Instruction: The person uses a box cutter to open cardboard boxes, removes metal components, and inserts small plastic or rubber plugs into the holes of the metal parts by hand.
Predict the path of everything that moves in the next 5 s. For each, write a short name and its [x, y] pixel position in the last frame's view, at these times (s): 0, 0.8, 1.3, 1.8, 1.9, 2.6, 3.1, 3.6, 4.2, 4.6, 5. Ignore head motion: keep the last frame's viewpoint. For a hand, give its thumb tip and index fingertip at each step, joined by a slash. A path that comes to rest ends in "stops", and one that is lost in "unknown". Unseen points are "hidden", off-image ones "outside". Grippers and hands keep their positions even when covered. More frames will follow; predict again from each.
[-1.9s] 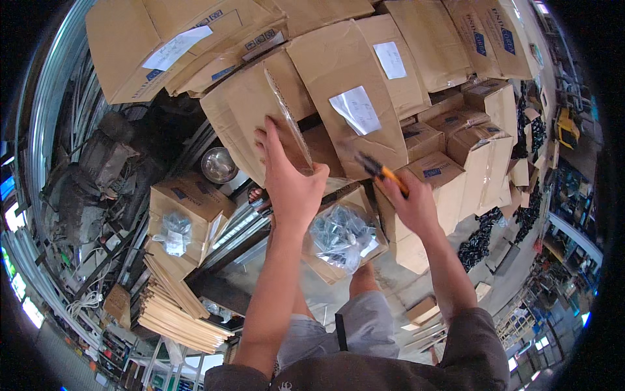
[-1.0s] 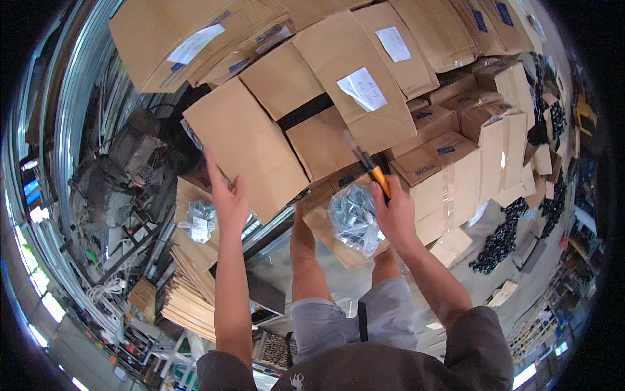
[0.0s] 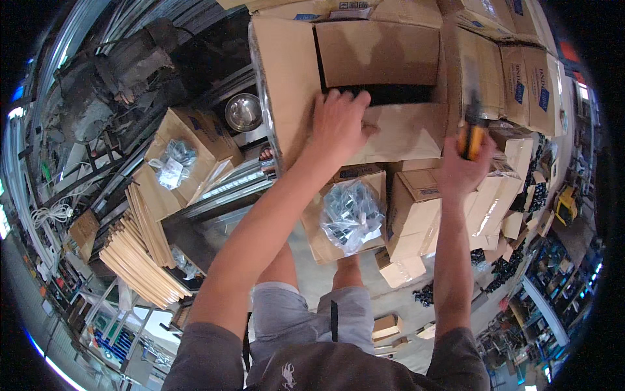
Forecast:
orange and black box cutter: [473, 127] [500, 119] [490, 117] [452, 111] [423, 109] [461, 209] [429, 208] [429, 208] [432, 218] [425, 210] [434, 210]
cardboard box with white label, holding stacked black metal parts: [376, 98] [376, 117] [395, 111] [384, 96] [373, 95] [357, 93] [333, 88] [342, 81] [325, 74] [325, 76] [315, 65]
left hand: [372, 128]/[362, 111] [374, 213]/[373, 181] [350, 157]/[320, 136] [332, 141]/[311, 125] [334, 137]/[313, 122] [283, 140]/[242, 124] [280, 125]/[266, 128] [301, 110]/[277, 114] [281, 99]/[271, 104] [276, 102]/[266, 108] [267, 94]/[258, 93]
right hand: [455, 135]/[476, 130] [483, 135]/[488, 136] [476, 135]/[479, 135] [444, 134]/[453, 132] [417, 131]/[433, 125] [450, 223]/[458, 216] [416, 221]/[430, 222] [433, 218]/[422, 221] [429, 230]/[426, 228] [421, 223]/[421, 220] [422, 220]/[437, 220]

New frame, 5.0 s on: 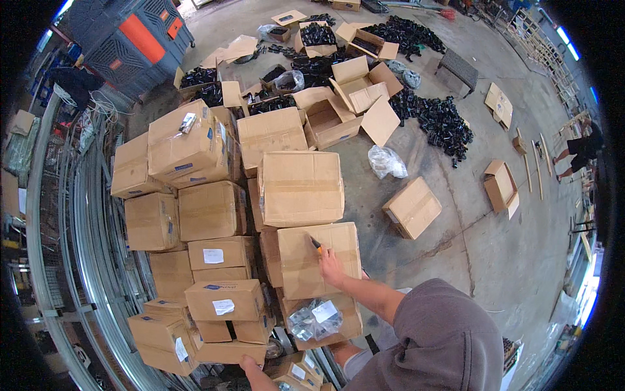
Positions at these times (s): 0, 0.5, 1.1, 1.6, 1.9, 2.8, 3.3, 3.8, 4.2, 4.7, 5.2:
orange and black box cutter: [318, 246] [329, 253] [322, 255] [322, 255] [322, 255] [322, 255] [322, 255] [322, 255] [322, 255] [322, 255] hidden
cardboard box with white label, holding stacked black metal parts: [229, 325] [238, 322] [239, 321] [229, 329] [225, 323] outside outside [479, 372] [537, 302] [565, 219] [566, 152]
left hand: [241, 352]/[244, 352] [249, 351]/[251, 351] [253, 347]/[261, 351] [236, 353]/[244, 355] [238, 350]/[249, 352] outside outside outside [515, 341]/[502, 342] [558, 226]/[549, 229] [559, 139]/[551, 137]
right hand: [322, 264]/[324, 246] [336, 260]/[343, 247] [279, 298]/[275, 279] [229, 305]/[213, 293] [213, 294]/[217, 287] [317, 380]/[319, 373] [456, 360]/[459, 353] [513, 349]/[514, 346] [550, 298]/[548, 301] [571, 242]/[568, 252] [575, 182]/[574, 194]

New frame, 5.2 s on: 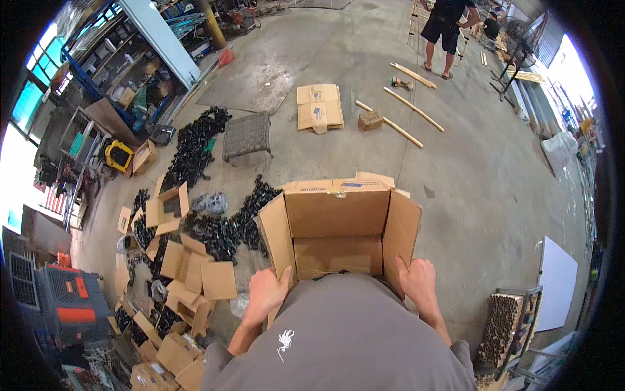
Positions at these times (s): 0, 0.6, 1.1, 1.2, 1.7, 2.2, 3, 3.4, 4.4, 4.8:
cardboard box with white label, holding stacked black metal parts: [338, 239] [281, 103] [255, 55] [252, 50] [233, 39] [215, 28] [168, 47] [145, 65] [96, 127] [83, 153]
left hand: [290, 268]/[276, 277] [252, 132]/[248, 142] [232, 71]/[231, 79] [231, 63]/[228, 74] [222, 49]/[223, 56] [208, 34]/[208, 39] [167, 52]/[169, 55] [152, 58]/[156, 59] [98, 125]/[102, 126] [88, 152]/[92, 153]
right hand: [398, 260]/[409, 275] [325, 97]/[340, 107] [288, 47]/[299, 52] [283, 41]/[292, 46] [254, 26]/[263, 25] [230, 17]/[237, 16] [178, 36]/[182, 35] [149, 56]/[152, 55] [100, 110]/[102, 110] [83, 139]/[84, 139]

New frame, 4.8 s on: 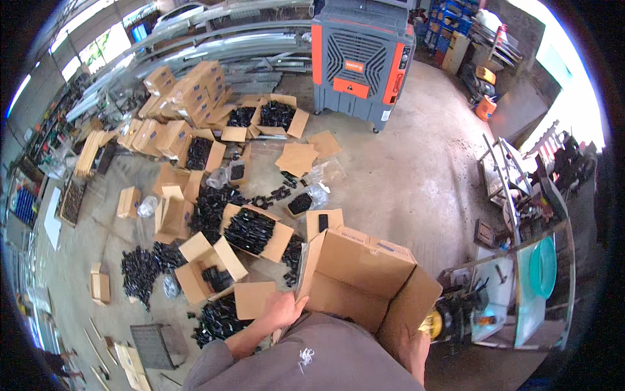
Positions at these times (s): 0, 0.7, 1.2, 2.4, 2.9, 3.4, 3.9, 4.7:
cardboard box with white label, holding stacked black metal parts: [359, 283] [419, 156] [372, 87] [260, 92] [243, 128] [247, 138] [250, 145] [251, 142]
left hand: [307, 298]/[292, 300] [386, 161]/[376, 167] [350, 99]/[343, 108] [259, 104]/[261, 110] [249, 142]/[252, 148] [254, 155]/[257, 160] [259, 161]/[260, 164] [247, 159]/[247, 165]
right hand: [406, 325]/[411, 326] [457, 192]/[461, 200] [409, 102]/[417, 107] [279, 80]/[286, 77] [259, 113]/[265, 110] [258, 122]/[263, 119] [259, 132]/[262, 132] [272, 136]/[272, 137]

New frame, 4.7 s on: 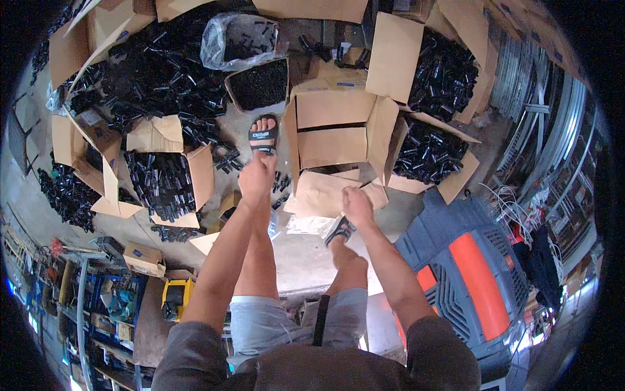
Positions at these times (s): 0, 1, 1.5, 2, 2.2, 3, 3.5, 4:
flat cardboard seat sheet: [324, 195] [315, 214] [305, 201] hidden hidden hidden hidden hidden
left hand: [275, 159]/[262, 158] [296, 138]/[292, 136] [305, 269]/[294, 254] [345, 242]/[345, 233] [363, 231]/[362, 220] [248, 223]/[244, 213] [266, 129]/[262, 121] [263, 110]/[262, 110]
right hand: [345, 198]/[344, 194] [314, 201]/[312, 201] [316, 196]/[316, 192] [355, 175]/[355, 169] [381, 184]/[387, 178] [355, 218]/[353, 208] [368, 230]/[367, 217] [365, 208]/[363, 195]

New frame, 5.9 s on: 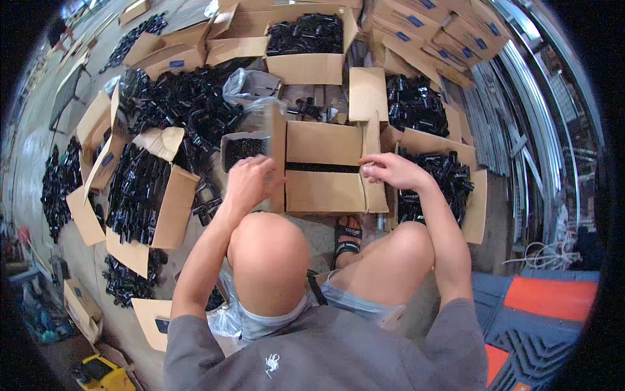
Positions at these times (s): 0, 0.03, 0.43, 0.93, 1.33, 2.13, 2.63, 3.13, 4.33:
cardboard box with white label, holding stacked black metal parts: [323, 167] [321, 153] [310, 157] [313, 169] [318, 172] [313, 169] stops
left hand: [273, 168]/[266, 156] [268, 162]/[261, 151] [252, 180]/[243, 166] [230, 136]/[227, 125] [247, 131]/[246, 106] [224, 161]/[221, 148] [227, 153]/[227, 134] [234, 156]/[234, 135] [292, 109]/[292, 110]
right hand: [360, 160]/[358, 155] [363, 156]/[360, 153] [324, 177]/[324, 164] [337, 248]/[340, 230] [328, 237]/[332, 232] [350, 186]/[351, 181] [351, 181]/[352, 180] [346, 183]/[347, 180] [305, 94]/[306, 83]

